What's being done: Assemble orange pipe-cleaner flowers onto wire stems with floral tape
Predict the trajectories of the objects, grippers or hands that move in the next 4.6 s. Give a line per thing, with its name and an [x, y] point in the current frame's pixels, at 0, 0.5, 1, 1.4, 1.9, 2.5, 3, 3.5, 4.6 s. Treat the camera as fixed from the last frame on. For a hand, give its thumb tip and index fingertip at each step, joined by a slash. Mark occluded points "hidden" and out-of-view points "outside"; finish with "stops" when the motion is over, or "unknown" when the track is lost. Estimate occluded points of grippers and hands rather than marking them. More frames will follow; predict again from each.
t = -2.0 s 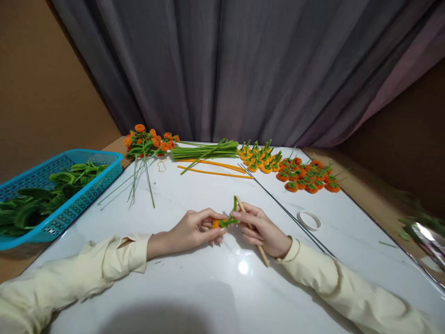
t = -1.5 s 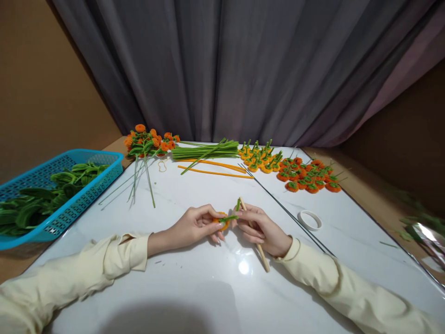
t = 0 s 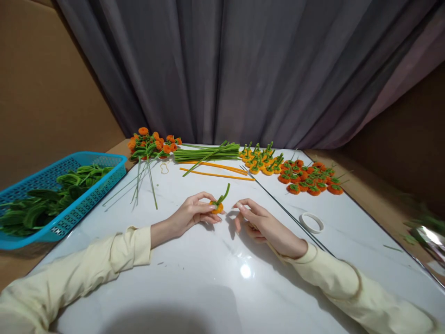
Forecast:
orange pipe-cleaner flower with green ends: [218, 205] [223, 219] [221, 222] [221, 225] [220, 227] [218, 222] stops
wooden stick: [264, 238] [273, 228] [275, 224] [267, 225] [265, 226] [262, 235] [260, 234] [271, 225] hidden
left hand: [218, 207]/[214, 202] [226, 226]/[220, 218] [226, 228]/[220, 222] [224, 233]/[222, 227] [221, 233]/[223, 228] [219, 229]/[221, 222] [223, 225]/[221, 222] stops
right hand: [238, 203]/[233, 210] [252, 228]/[243, 233] [259, 226]/[234, 212] [249, 229]/[238, 226] [247, 231]/[234, 224] [256, 235]/[227, 220] [239, 232]/[230, 235] [256, 225]/[236, 223] [253, 227]/[224, 217]

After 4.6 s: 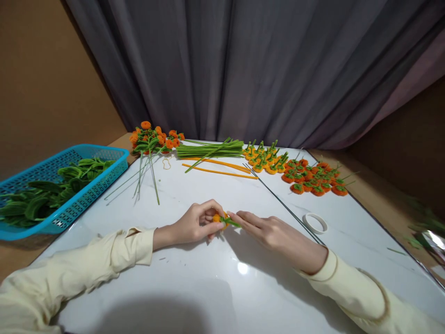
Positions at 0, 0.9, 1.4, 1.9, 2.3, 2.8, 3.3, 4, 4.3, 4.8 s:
orange pipe-cleaner flower with green ends: [222, 219] [219, 220] [218, 215] [219, 218] [220, 221] [221, 219] [220, 218] [222, 216] [223, 216] [222, 207]
wooden stick: hidden hidden hidden hidden hidden [247, 231] [248, 235] [251, 238] [253, 245] [266, 234]
left hand: [225, 225]/[222, 219] [219, 227]/[222, 222] [223, 220]/[217, 213] [220, 225]/[218, 218] [219, 227]/[221, 223] [220, 226]/[223, 221] [226, 233]/[223, 214] [219, 215]/[223, 217] [218, 217]/[225, 217] [218, 207]/[217, 208]
right hand: [258, 226]/[228, 215] [242, 229]/[232, 236] [248, 224]/[228, 217] [237, 227]/[231, 231] [237, 230]/[234, 236] [221, 220]/[228, 224] [226, 219]/[225, 219] [224, 220]/[224, 220] [228, 221]/[224, 216] [238, 213]/[236, 207]

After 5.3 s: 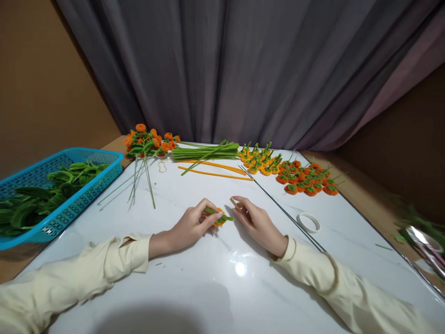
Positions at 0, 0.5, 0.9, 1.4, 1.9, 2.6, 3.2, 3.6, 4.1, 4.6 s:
orange pipe-cleaner flower with green ends: [220, 217] [220, 216] [224, 220] [224, 224] [225, 220] [226, 230] [226, 237] [223, 222] [225, 227] [226, 233]
wooden stick: [241, 212] [213, 218] stops
left hand: [221, 214]/[216, 216] [223, 210]/[219, 212] [224, 218]/[224, 217] [221, 224]/[226, 223] [220, 222]/[227, 222] [230, 223]/[227, 226] [229, 233]/[226, 233] [224, 226]/[222, 218] [224, 231]/[223, 226] [228, 236]/[227, 231]
right hand: [235, 209]/[231, 199] [238, 208]/[237, 197] [235, 221]/[231, 226] [233, 221]/[231, 225] [229, 220]/[229, 223] [237, 224]/[236, 231] [238, 248]/[235, 254] [233, 223]/[233, 230] [234, 228]/[234, 233] [242, 238]/[237, 238]

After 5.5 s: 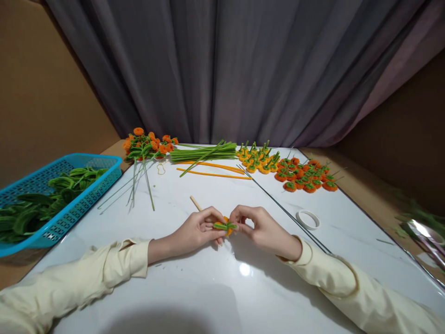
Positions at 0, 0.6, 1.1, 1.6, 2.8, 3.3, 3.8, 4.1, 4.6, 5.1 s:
orange pipe-cleaner flower with green ends: [227, 226] [221, 226] [221, 223] [218, 225] [208, 206] [204, 204] [204, 206] [205, 207] [208, 205] [210, 203]
wooden stick: [205, 216] [205, 216] [205, 216] [205, 216] [221, 230] [223, 211] [229, 214] [231, 212] [235, 211] [238, 215]
left hand: [229, 231]/[223, 225] [222, 214]/[221, 218] [223, 218]/[231, 219] [224, 215]/[225, 218] [211, 197]/[210, 197] [208, 196]/[207, 197] [209, 196]/[208, 199] [209, 197]/[209, 198] [213, 196]/[215, 195] [211, 203]/[205, 196]
right hand: [232, 224]/[232, 228] [227, 221]/[226, 224] [232, 221]/[228, 223] [231, 223]/[228, 222] [224, 239]/[219, 234] [231, 229]/[221, 219] [232, 230]/[225, 219] [238, 222]/[228, 211] [242, 219]/[232, 204] [244, 222]/[241, 225]

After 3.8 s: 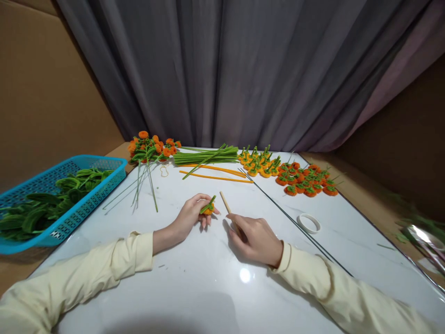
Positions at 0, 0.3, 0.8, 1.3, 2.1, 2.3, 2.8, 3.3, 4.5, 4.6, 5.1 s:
orange pipe-cleaner flower with green ends: [207, 208] [208, 209] [211, 207] [213, 205] [217, 207] [218, 209] [217, 212] [218, 215] stops
wooden stick: [232, 216] [233, 214] [237, 214] [240, 218] [248, 236] [250, 236] [251, 239] [252, 241] stops
left hand: [211, 198]/[211, 201] [212, 199]/[212, 200] [216, 198]/[218, 197] [214, 205]/[208, 198] [221, 214]/[223, 199] [219, 214]/[225, 204] [218, 219]/[221, 210] [224, 219]/[218, 214] [221, 222]/[220, 217] [222, 221]/[221, 217] [223, 221]/[222, 210]
right hand: [234, 232]/[227, 221] [239, 224]/[230, 213] [244, 221]/[234, 207] [245, 224]/[243, 227] [229, 215]/[217, 215] [229, 216]/[216, 211] [230, 218]/[217, 208] [228, 218]/[219, 208] [226, 222]/[218, 224] [226, 221]/[218, 225] [230, 224]/[229, 236]

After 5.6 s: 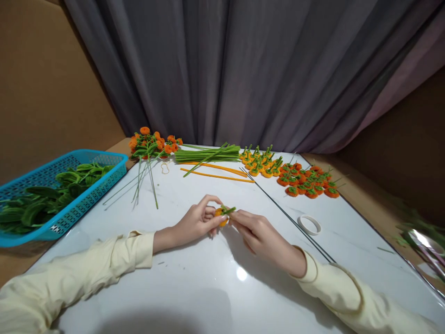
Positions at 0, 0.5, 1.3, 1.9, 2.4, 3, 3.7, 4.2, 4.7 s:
wooden stick: [256, 240] [256, 241] [260, 237] [261, 237] stops
left hand: [227, 218]/[225, 206] [226, 207]/[230, 217] [228, 212]/[219, 224] [226, 210]/[212, 225] [225, 212]/[223, 223] [223, 211]/[222, 216] [221, 210]/[217, 213] [223, 212]/[220, 216] [227, 214]/[227, 224]
right hand: [234, 222]/[229, 233] [231, 213]/[222, 215] [234, 219]/[222, 207] [234, 221]/[226, 228] [241, 226]/[226, 228] [247, 230]/[225, 225] [232, 219]/[221, 213] [235, 220]/[220, 222] [236, 220]/[223, 224]

